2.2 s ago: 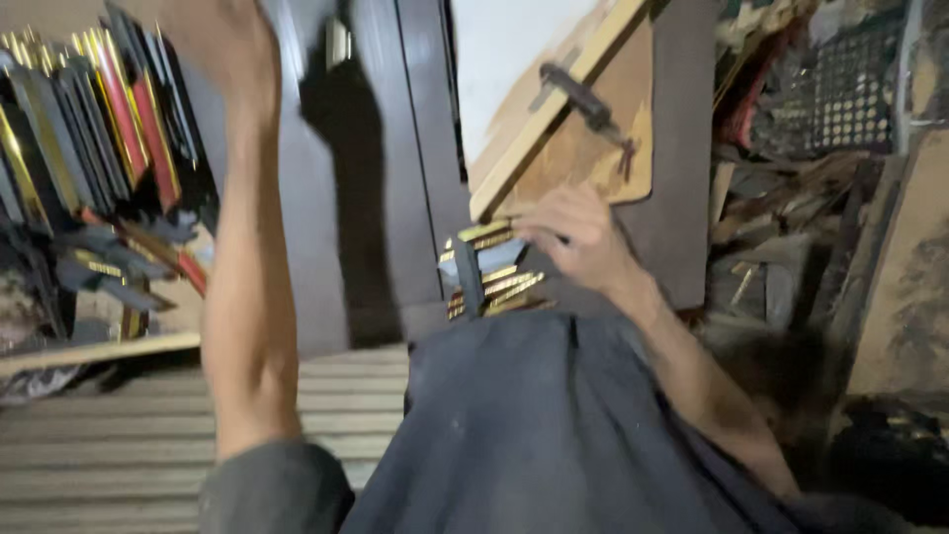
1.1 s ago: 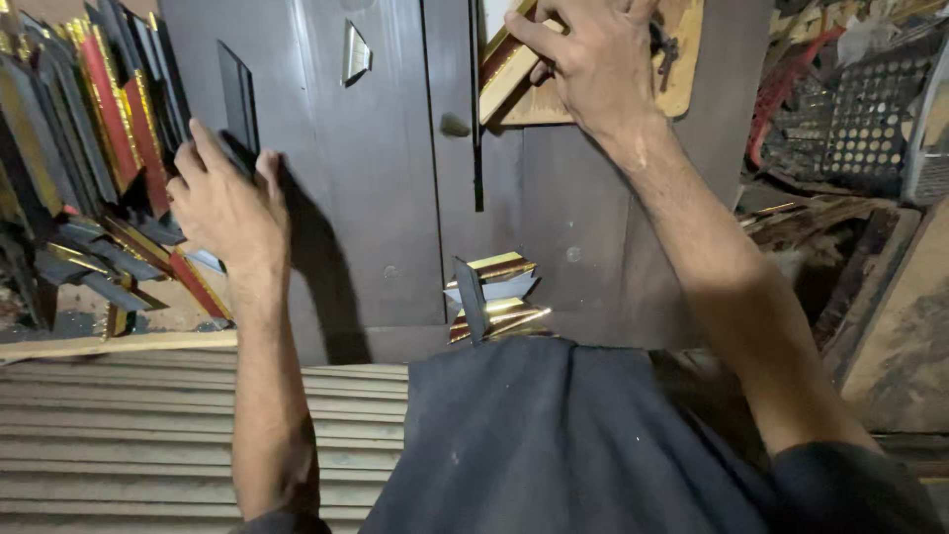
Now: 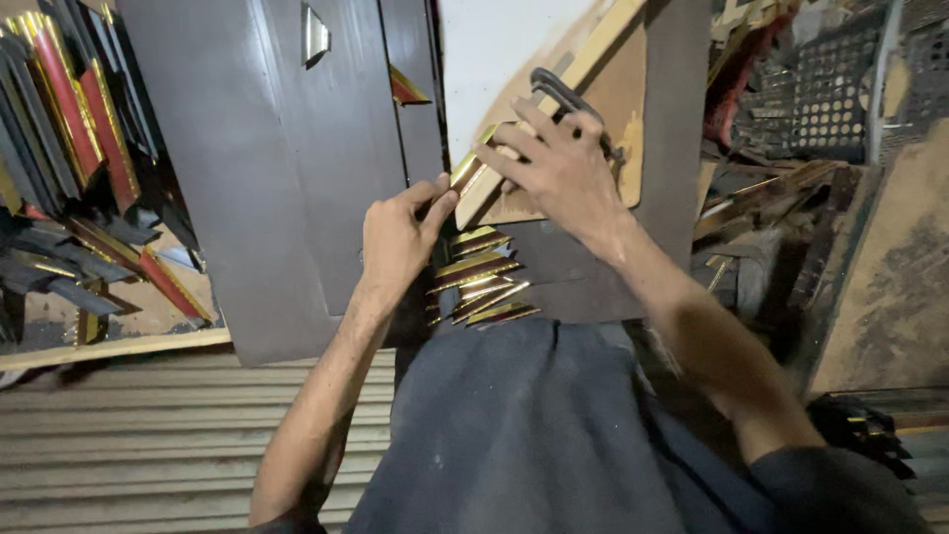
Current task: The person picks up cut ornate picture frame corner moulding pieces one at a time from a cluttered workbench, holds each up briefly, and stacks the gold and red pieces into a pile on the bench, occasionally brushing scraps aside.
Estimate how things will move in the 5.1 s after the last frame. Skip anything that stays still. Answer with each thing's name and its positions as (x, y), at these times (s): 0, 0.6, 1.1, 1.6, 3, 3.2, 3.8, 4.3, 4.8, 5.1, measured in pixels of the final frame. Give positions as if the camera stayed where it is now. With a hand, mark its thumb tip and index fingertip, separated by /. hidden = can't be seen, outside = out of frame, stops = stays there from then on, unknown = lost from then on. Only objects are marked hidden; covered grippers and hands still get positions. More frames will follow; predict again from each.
wooden mitre sled with clamp: (546, 96) (548, 27) (546, 107) stops
bunch of short moulding pieces: (479, 285) (479, 285) (479, 285) (475, 278) (475, 270) (451, 263) (434, 254) (471, 276) (491, 271) (368, 255)
red and gold moulding piece: (472, 166) (466, 89) (457, 228) (467, 244) (469, 239) hidden hidden hidden hidden hidden
left hand: (454, 192)/(446, 182) (363, 241)/(379, 213) (424, 306)/(453, 280) (443, 302)/(459, 270) (505, 339)/(498, 249) (476, 327)/(477, 248) (443, 274)/(434, 245) (470, 303)/(465, 271) (538, 306)/(505, 246) (420, 264)/(387, 236)
right hand: (513, 179)/(481, 152) (496, 81)/(469, 63) (475, 224)/(478, 212) (522, 248)/(521, 231) (554, 281)/(582, 242) (548, 280)/(577, 242) (548, 284)/(559, 257) (495, 319)/(512, 277) (502, 315)/(533, 226) (517, 317)/(518, 283)

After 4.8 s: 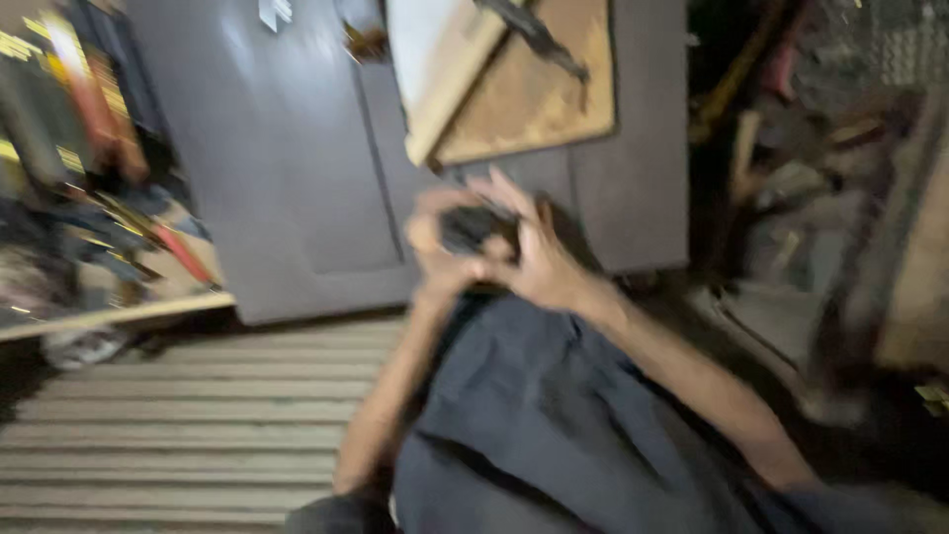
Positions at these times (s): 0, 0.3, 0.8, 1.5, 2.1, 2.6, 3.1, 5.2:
bunch of short moulding pieces: (474, 231) (352, 223) (402, 235) (389, 279) (399, 256) (412, 248) (631, 248) outside
left hand: (508, 257)/(470, 196) (387, 219)/(357, 194) (416, 243)/(426, 203) (401, 317)/(441, 247) (433, 263)/(410, 225) (432, 260)/(438, 242) (584, 316)/(601, 227) (650, 236)/(677, 200)
right hand: (473, 269)/(497, 171) (495, 274)/(495, 239) (511, 289)/(510, 266) (397, 279)/(416, 229) (412, 278)/(440, 206) (373, 287)/(427, 207) (589, 270)/(609, 218) outside

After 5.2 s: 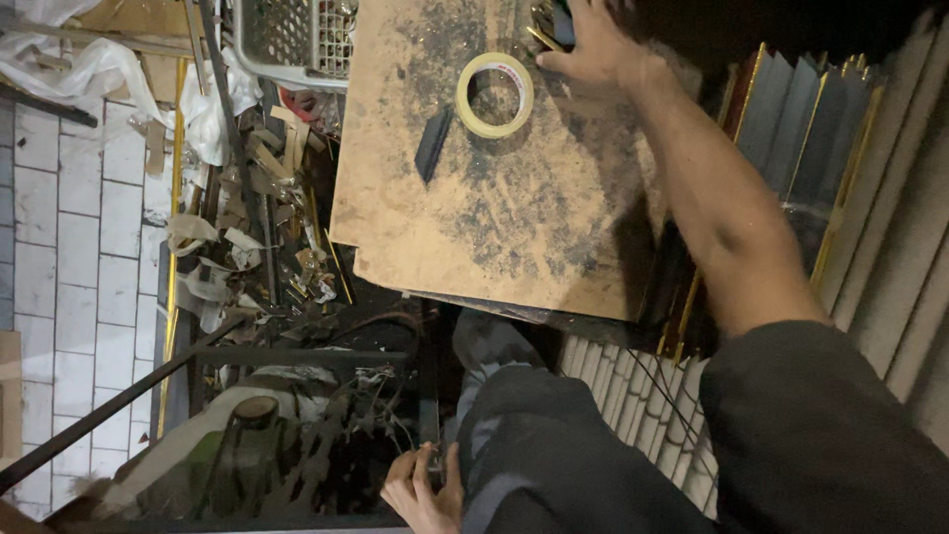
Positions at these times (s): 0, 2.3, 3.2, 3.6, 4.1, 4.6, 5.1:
left hand: (453, 448)/(423, 439) (448, 490)/(436, 493) outside outside outside outside outside
right hand: (520, 64)/outside (399, 244)/(402, 232) (365, 518)/(369, 509) (367, 517)/(371, 510) (369, 529)/(377, 525) (366, 528)/(372, 521) outside

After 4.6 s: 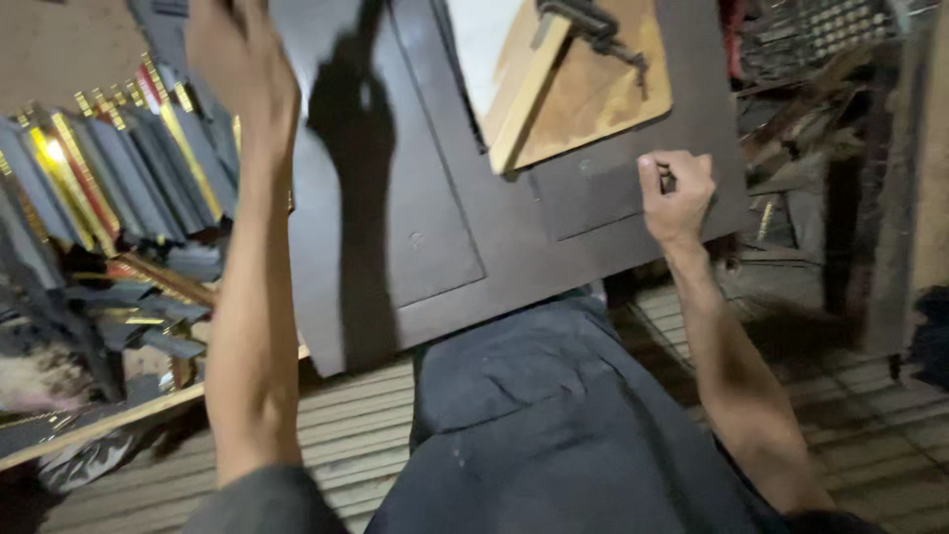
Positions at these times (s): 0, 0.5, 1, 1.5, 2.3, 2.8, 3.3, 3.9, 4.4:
wooden mitre sled with clamp: (560, 52) (560, 52) (553, 71) outside (553, 44) (553, 44) (538, 18) (547, 47) (551, 51)
red and gold moulding piece: (428, 134) (468, 146) (501, 145) (456, 19) (551, 255) stops
red and gold moulding piece: (283, 136) (283, 136) (283, 136) (279, 125) (449, 150) (482, 133) (469, 53) (513, 105) (549, 215)
red and gold moulding piece: (251, 119) (251, 119) (251, 119) (251, 119) (251, 119) (251, 119) (251, 119) (304, 187) (498, 120)
left hand: (251, 14)/outside (448, 195)/(434, 180) (485, 183)/(474, 177) (311, 173)/(279, 165) (426, 203)/(410, 196) (462, 187)/(447, 172) (403, 154)/(390, 145) (319, 220)/(306, 216) (485, 152)/(470, 149)
right hand: (646, 148)/(649, 152) (568, 43)/(577, 34) (535, 123)/(509, 114) (504, 0)/outside (550, 208)/(540, 173) (558, 107)/(555, 81) (502, 64)/(479, 54) (534, 131)/(511, 113) (539, 155)/(514, 124)

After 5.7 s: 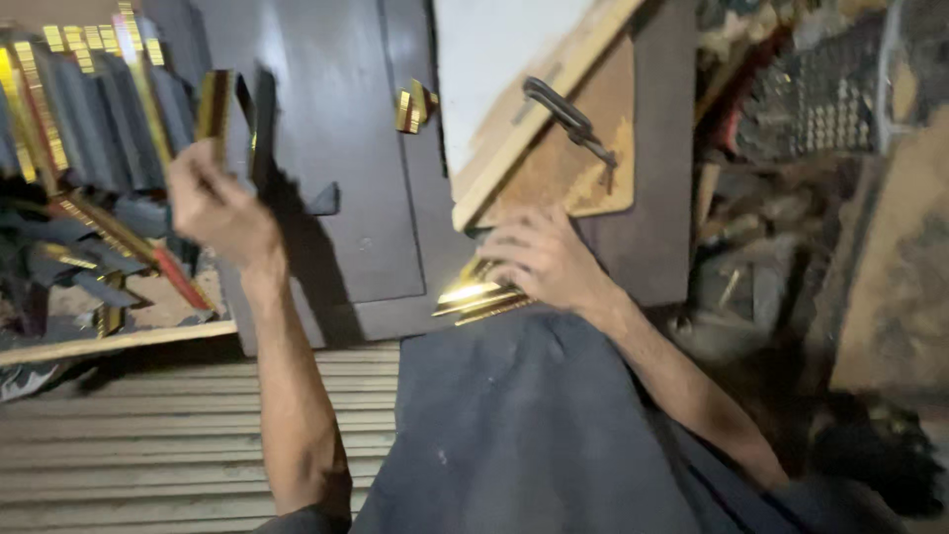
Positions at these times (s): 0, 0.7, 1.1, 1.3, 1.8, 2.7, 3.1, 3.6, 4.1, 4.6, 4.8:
wooden mitre sled with clamp: (537, 101) (534, 117) (532, 1) (533, 31) (538, 98) (533, 10) (541, 95) (538, 101) (535, 83) (533, 47) (538, 104)
red and gold moulding piece: (477, 270) (489, 251) stops
red and gold moulding piece: (216, 116) (469, 178) (456, 37) (460, 102) (495, 262) (503, 287) stops
red and gold moulding piece: (262, 126) (262, 126) (262, 126) (256, 122) (413, 173) (457, 44) (471, 160) (491, 262) (482, 273) stops
red and gold moulding piece: hidden hidden hidden hidden hidden hidden hidden (444, 196) (468, 149) (465, 128) (472, 179)
red and gold moulding piece: hidden hidden hidden hidden hidden hidden hidden (296, 169) (296, 169) (273, 152) (254, 170)
left hand: (205, 143)/(207, 138) (451, 208)/(443, 193) (276, 164)/(229, 146) (265, 170)/(239, 171) (382, 214)/(376, 199) (164, 115)/(74, 94) (256, 125)/(232, 114) (427, 212)/(419, 195) (436, 185)/(427, 178) (275, 175)/(265, 182) (268, 184)/(268, 182)
right hand: (492, 274)/(490, 259) (511, 178)/(484, 155) (496, 24)/(473, 13) (492, 97)/(467, 68) (494, 253)/(491, 240) (500, 57)/(475, 36) (509, 173)/(483, 134) (492, 250)/(490, 240) (503, 140)/(472, 123) (493, 110)/(464, 90) (518, 174)/(488, 155)

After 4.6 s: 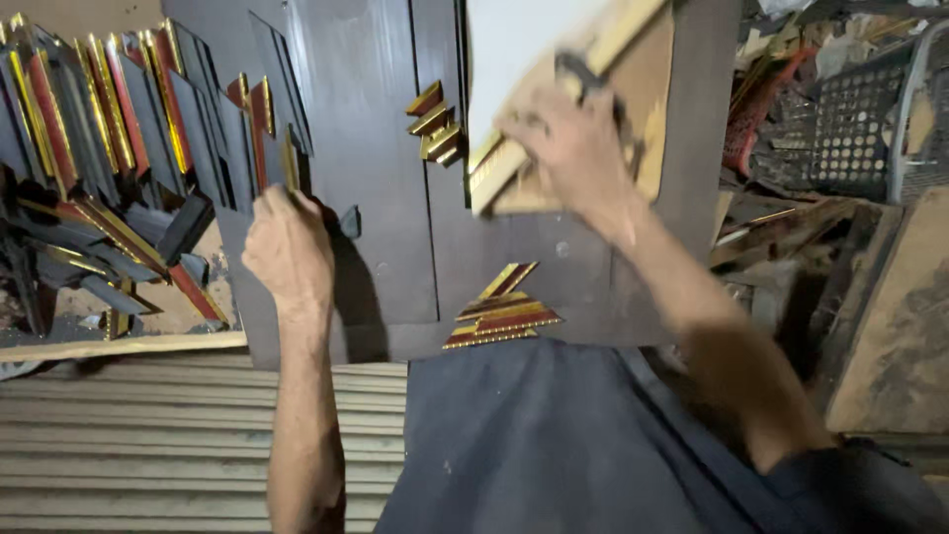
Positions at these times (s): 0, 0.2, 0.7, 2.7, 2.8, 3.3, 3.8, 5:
wooden mitre sled with clamp: (568, 86) (567, 143) (567, 143) (567, 143) (567, 143) (567, 143) (569, 54) (564, 139)
red and gold moulding piece: (489, 156) (492, 206) (496, 278) hidden hidden hidden hidden hidden
red and gold moulding piece: (292, 166) (274, 188) (503, 190) hidden hidden hidden hidden hidden
red and gold moulding piece: hidden hidden hidden hidden (277, 35) (504, 189) (477, 84) (488, 274)
red and gold moulding piece: hidden hidden hidden hidden hidden (265, 146) (262, 130) (500, 187)
left hand: (293, 189)/(282, 195) (287, 202)/(287, 198) (477, 217)/(465, 204) unknown
right hand: (519, 140)/(492, 119) (539, 204)/(510, 184) (518, 264)/(517, 246) (510, 281)/(518, 275) (497, 297)/(503, 290) (526, 235)/(522, 211) (528, 78)/(504, 55) (519, 229)/(509, 199)

